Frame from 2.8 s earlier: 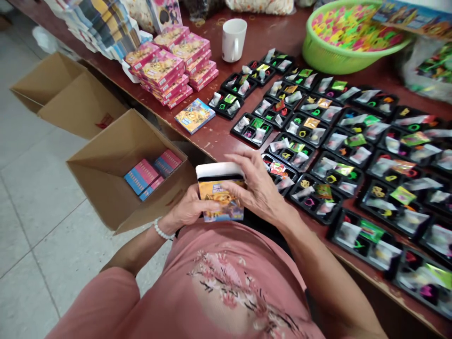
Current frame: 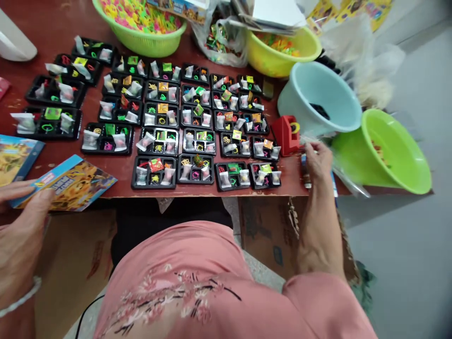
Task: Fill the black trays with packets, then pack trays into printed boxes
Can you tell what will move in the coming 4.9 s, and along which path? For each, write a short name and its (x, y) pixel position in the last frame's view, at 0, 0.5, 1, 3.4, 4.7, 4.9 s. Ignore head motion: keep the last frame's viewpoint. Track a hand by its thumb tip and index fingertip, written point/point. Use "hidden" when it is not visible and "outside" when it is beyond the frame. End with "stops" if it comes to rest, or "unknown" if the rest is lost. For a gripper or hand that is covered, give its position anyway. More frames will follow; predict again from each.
blue and yellow printed box: hidden hidden (79, 176) hidden outside outside
blue and yellow printed box: hidden hidden hidden hidden (215, 197) (169, 208)
right hand: (305, 145)/(305, 145) (304, 134)/(311, 151) (190, 153)/(187, 150) unknown

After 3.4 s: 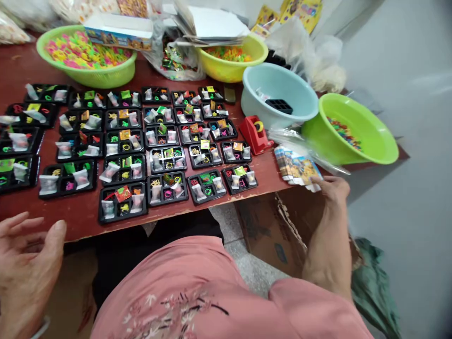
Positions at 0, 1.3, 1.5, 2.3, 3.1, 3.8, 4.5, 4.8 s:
blue and yellow printed box: hidden (166, 219) (113, 244) (93, 237) (92, 246) (90, 262) (88, 267) (84, 275)

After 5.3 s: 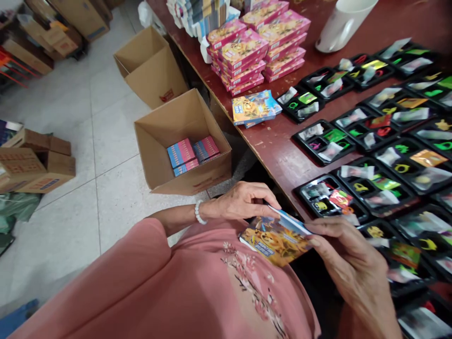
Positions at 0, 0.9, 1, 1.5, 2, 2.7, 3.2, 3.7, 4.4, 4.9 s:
blue and yellow printed box: (277, 236) (276, 238) (276, 238) (274, 237) (275, 240) (279, 240) (282, 249) (292, 260) (290, 255) (290, 255)
left hand: (283, 216)/(278, 214) (280, 216)/(280, 211) (283, 215)/(282, 213) (286, 210)/(275, 213) (280, 212)/(268, 215) (271, 218)/(283, 212) (266, 220)/(283, 221) (290, 231)/(300, 237) (289, 232)/(294, 229) (283, 239)/(304, 239)
right hand: (305, 232)/(306, 231) (299, 218)/(302, 220) (302, 219)/(303, 221) (302, 213)/(298, 219) (302, 219)/(291, 217) (293, 236)/(292, 215) (326, 269)/(331, 239) unknown

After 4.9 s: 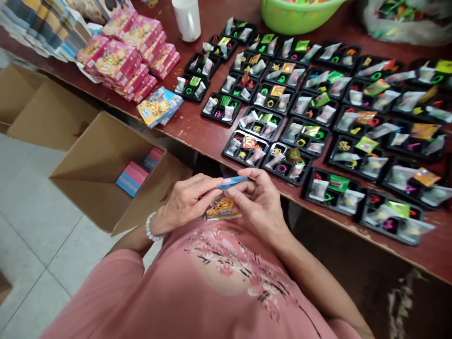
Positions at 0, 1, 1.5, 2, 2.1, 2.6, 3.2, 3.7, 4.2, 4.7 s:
blue and yellow printed box: (224, 200) (220, 200) (220, 199) (208, 179) (206, 163) (197, 147) (202, 145) (199, 140) (207, 145) (205, 145)
black tray with red packet: (246, 149) (246, 149) (246, 149) (246, 149) (246, 149) (246, 149) (247, 149) (237, 143) (226, 147) (227, 148)
left hand: (218, 192)/(227, 182) (214, 196)/(228, 187) (213, 198)/(229, 186) (193, 177)/(196, 164) (184, 166)/(181, 150) (181, 142)/(183, 126) (198, 164)/(204, 124) (198, 162)/(203, 123) (199, 165)/(212, 127) (208, 164)/(213, 131)
right hand: (226, 188)/(239, 175) (224, 190)/(229, 194) (223, 190)/(229, 193) (222, 191)/(234, 172) (222, 183)/(225, 176) (216, 149)/(213, 147) (237, 160)/(255, 137) (230, 158)/(245, 130) (215, 166)/(221, 132) (230, 148)/(234, 148)

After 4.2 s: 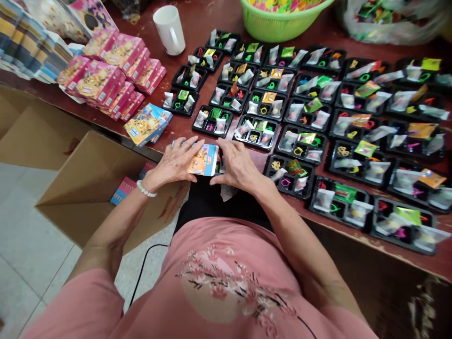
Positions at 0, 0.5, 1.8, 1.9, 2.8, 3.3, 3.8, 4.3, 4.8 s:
blue and yellow printed box: (200, 159) (198, 160) (214, 222) (215, 221) (210, 219) (214, 223) (216, 219) (216, 218) (214, 222)
black tray with red packet: (220, 161) (220, 161) (203, 213) (202, 214) hidden hidden hidden hidden hidden
left hand: (194, 180)/(203, 140) (203, 179)/(205, 145) (222, 234)/(220, 209) (225, 234)/(222, 204) (194, 209)/(195, 205) (205, 212)/(195, 211) (207, 206)/(205, 197) (209, 196)/(203, 200) (211, 202)/(200, 206)
right hand: (211, 182)/(214, 145) (224, 162)/(228, 161) (217, 204)/(209, 195) (216, 204)/(213, 199) (222, 203)/(219, 199) (224, 206)/(228, 205) (222, 201)/(225, 197) (219, 198)/(225, 196) (216, 200)/(223, 201)

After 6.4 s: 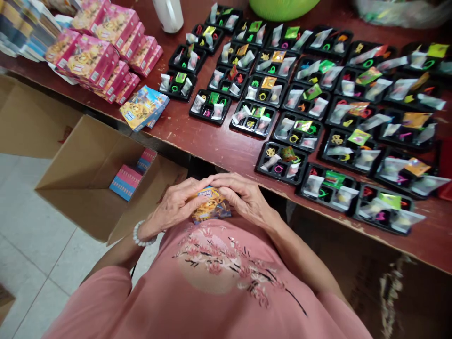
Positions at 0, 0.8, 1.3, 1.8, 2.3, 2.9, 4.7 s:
blue and yellow printed box: (210, 204) (212, 150) (212, 147) (212, 144) (211, 143) (201, 144) hidden
left hand: (206, 196)/(216, 176) (200, 152)/(210, 133) unknown

